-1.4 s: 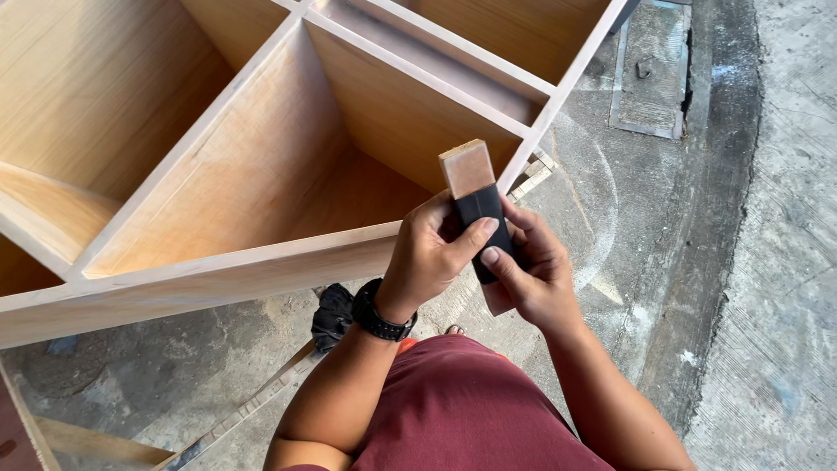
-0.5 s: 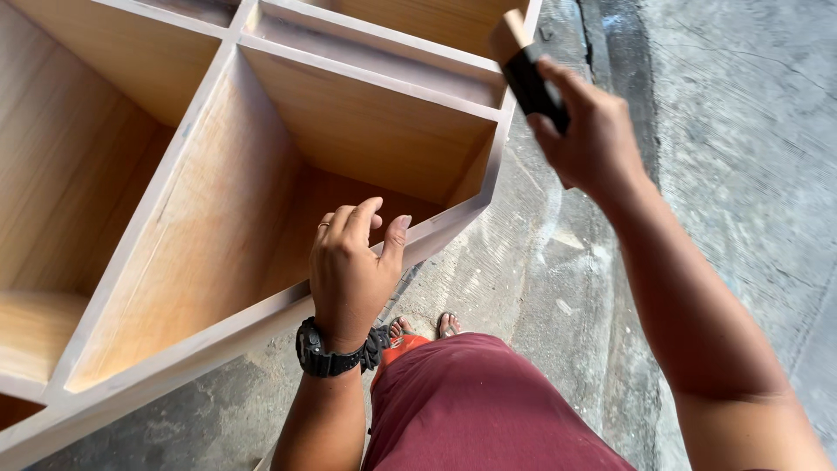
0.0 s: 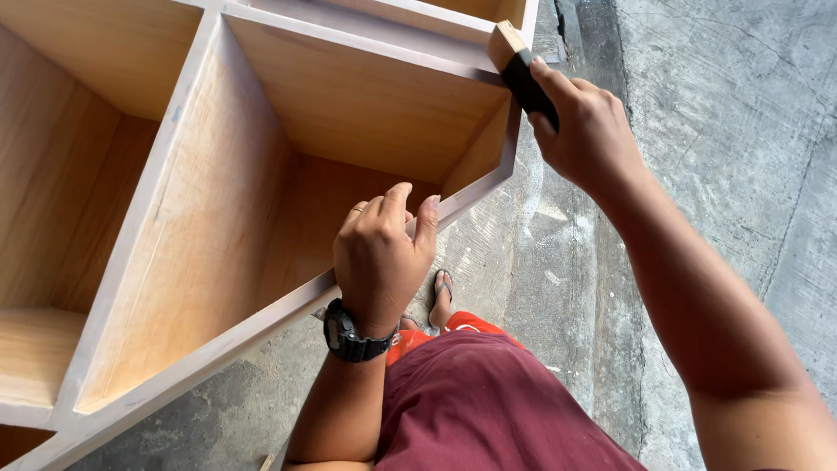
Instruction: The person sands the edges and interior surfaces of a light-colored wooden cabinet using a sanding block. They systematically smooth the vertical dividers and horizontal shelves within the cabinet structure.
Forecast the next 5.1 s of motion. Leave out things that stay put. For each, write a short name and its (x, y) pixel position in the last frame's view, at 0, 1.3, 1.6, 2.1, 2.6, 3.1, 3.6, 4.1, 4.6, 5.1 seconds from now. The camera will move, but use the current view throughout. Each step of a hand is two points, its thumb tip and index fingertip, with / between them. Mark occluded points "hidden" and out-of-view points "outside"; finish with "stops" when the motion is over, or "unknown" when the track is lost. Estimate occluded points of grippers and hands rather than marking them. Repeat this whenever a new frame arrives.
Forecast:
wooden sanding block wrapped in black sandpaper: (530, 86) (522, 64) (526, 78) (517, 69) (526, 92) (520, 32) (521, 14) (521, 32) (519, 9) (517, 3)
right hand: (540, 118)/(534, 63) (532, 90)/(521, 38) (538, 105)/(524, 49) (528, 101)/(519, 47) (541, 121)/(533, 72) (531, 61)/(522, 4) (530, 42)/outside (527, 65)/(525, 10) (533, 37)/outside (529, 33)/outside

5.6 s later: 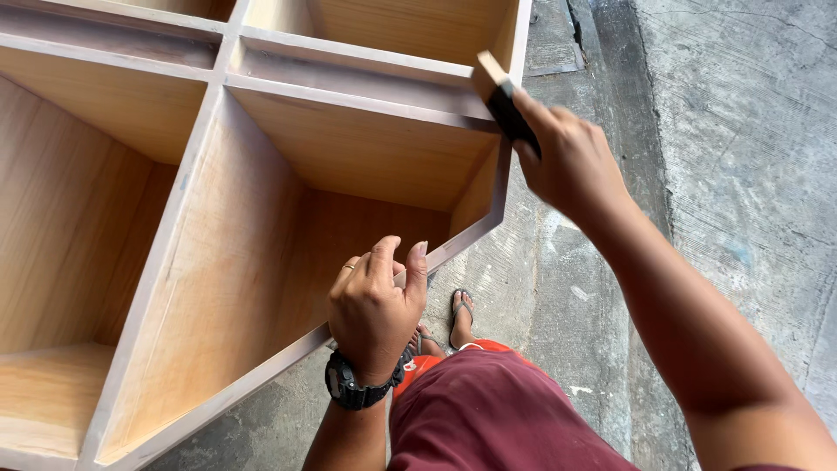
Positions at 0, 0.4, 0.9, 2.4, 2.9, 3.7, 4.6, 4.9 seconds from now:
wooden sanding block wrapped in black sandpaper: (511, 114) (510, 131) (510, 139) (507, 192) (497, 185) (486, 176) (513, 162) (500, 143)
right hand: (524, 144)/(510, 87) (523, 163)/(510, 106) (519, 169)/(509, 116) (523, 223)/(510, 176) (508, 214)/(498, 169) (500, 205)/(488, 159) (535, 185)/(512, 146) (525, 163)/(499, 129)

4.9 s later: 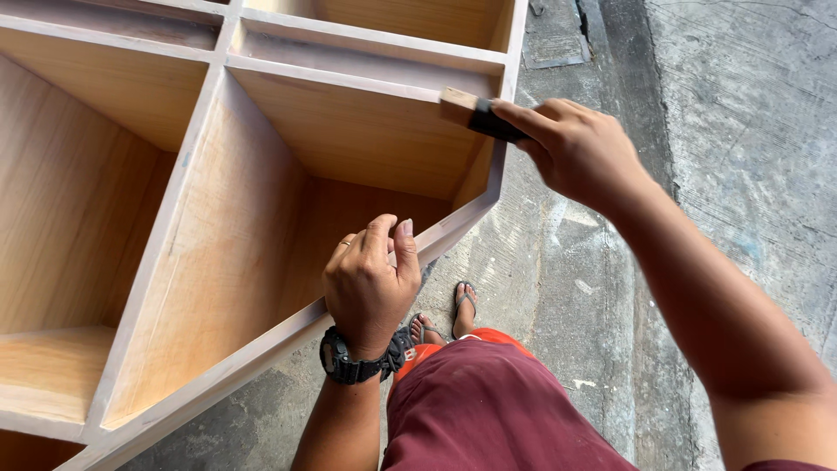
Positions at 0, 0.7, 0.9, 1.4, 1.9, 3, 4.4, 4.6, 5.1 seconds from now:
wooden sanding block wrapped in black sandpaper: (498, 123) (497, 98) (504, 103) (495, 85) (523, 38) (510, 49) (504, 55) (489, 31) (501, 52)
right hand: (524, 143)/(497, 108) (518, 121)/(497, 80) (524, 130)/(504, 85) (515, 112)/(499, 68) (547, 65)/(532, 10) (528, 79)/(518, 34) (525, 80)/(510, 37) (512, 58)/(493, 12) (523, 78)/(506, 32)

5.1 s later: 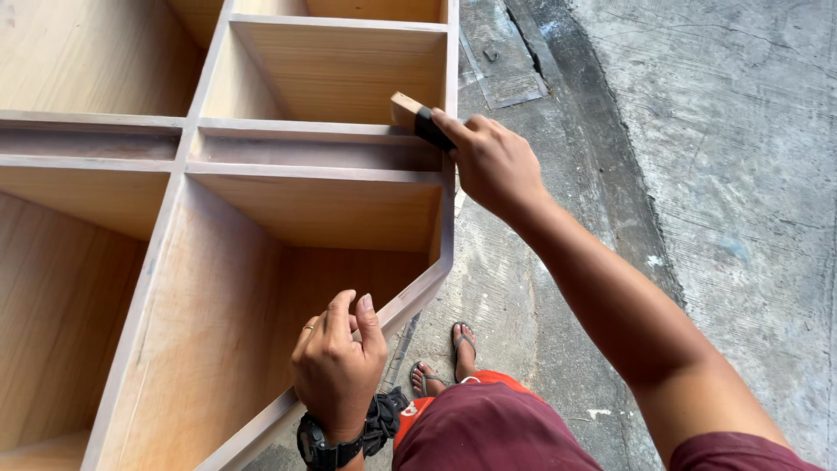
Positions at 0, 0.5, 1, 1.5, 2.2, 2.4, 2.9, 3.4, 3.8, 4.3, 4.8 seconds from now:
wooden sanding block wrapped in black sandpaper: (435, 130) (430, 113) (436, 94) (445, 115) (451, 174) (442, 177) (429, 173) (415, 169) (370, 168) stops
left hand: (363, 299)/(353, 295) (366, 300)/(356, 296) (365, 300)/(356, 297) (365, 302)/(355, 297) (368, 298)/(355, 294) (370, 297)/(355, 293) (370, 297)/(352, 293) (353, 290)/(340, 291) (341, 292)/(335, 297) stops
right hand: (460, 149)/(437, 113) (455, 133)/(433, 96) (460, 113)/(438, 74) (466, 133)/(443, 97) (474, 194)/(452, 158) (467, 191)/(441, 164) (454, 184)/(425, 160) (445, 179)/(407, 153) (400, 176)/(359, 154) stops

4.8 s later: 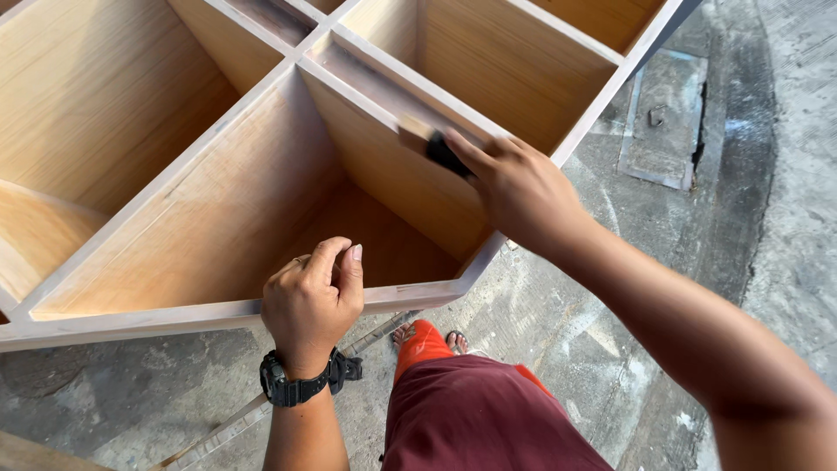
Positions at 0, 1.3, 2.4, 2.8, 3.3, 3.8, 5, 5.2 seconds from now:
wooden sanding block wrapped in black sandpaper: (450, 154) (403, 119) (419, 137) (372, 97) (346, 82) (334, 74) (303, 58) (274, 37)
left hand: (352, 248)/(347, 245) (355, 247)/(348, 247) (355, 248)/(350, 247) (350, 248)/(348, 251) (356, 251)/(351, 256) (359, 255)/(346, 277) (166, 232)/(124, 220) (159, 232)/(122, 220)
right hand: (475, 178)/(448, 132) (428, 142)/(405, 100) (443, 161)/(417, 121) (396, 119)/(367, 73) (372, 103)/(341, 56) (359, 96)/(327, 47) (326, 78)/(299, 35) (302, 55)/(269, 10)

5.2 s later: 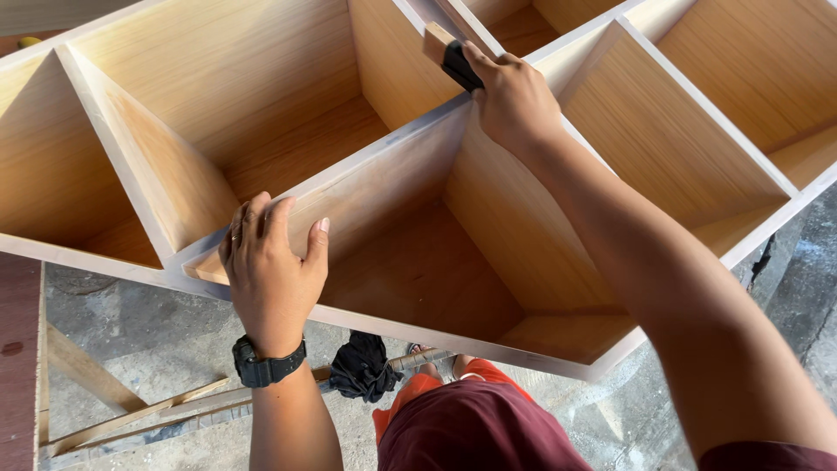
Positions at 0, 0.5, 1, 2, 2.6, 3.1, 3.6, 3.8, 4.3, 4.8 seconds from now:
wooden sanding block wrapped in black sandpaper: (464, 68) (464, 67) (463, 65) (464, 71) (452, 58) (452, 53) (453, 46) (454, 53) (448, 45) (445, 42)
right hand: (485, 92)/(470, 42) (484, 92)/(469, 42) (483, 88)/(467, 36) (485, 98)/(469, 48) (467, 86)/(456, 35) (467, 80)/(455, 26) (467, 74)/(456, 19) (471, 81)/(458, 23) (462, 72)/(450, 15) (464, 70)/(446, 17)

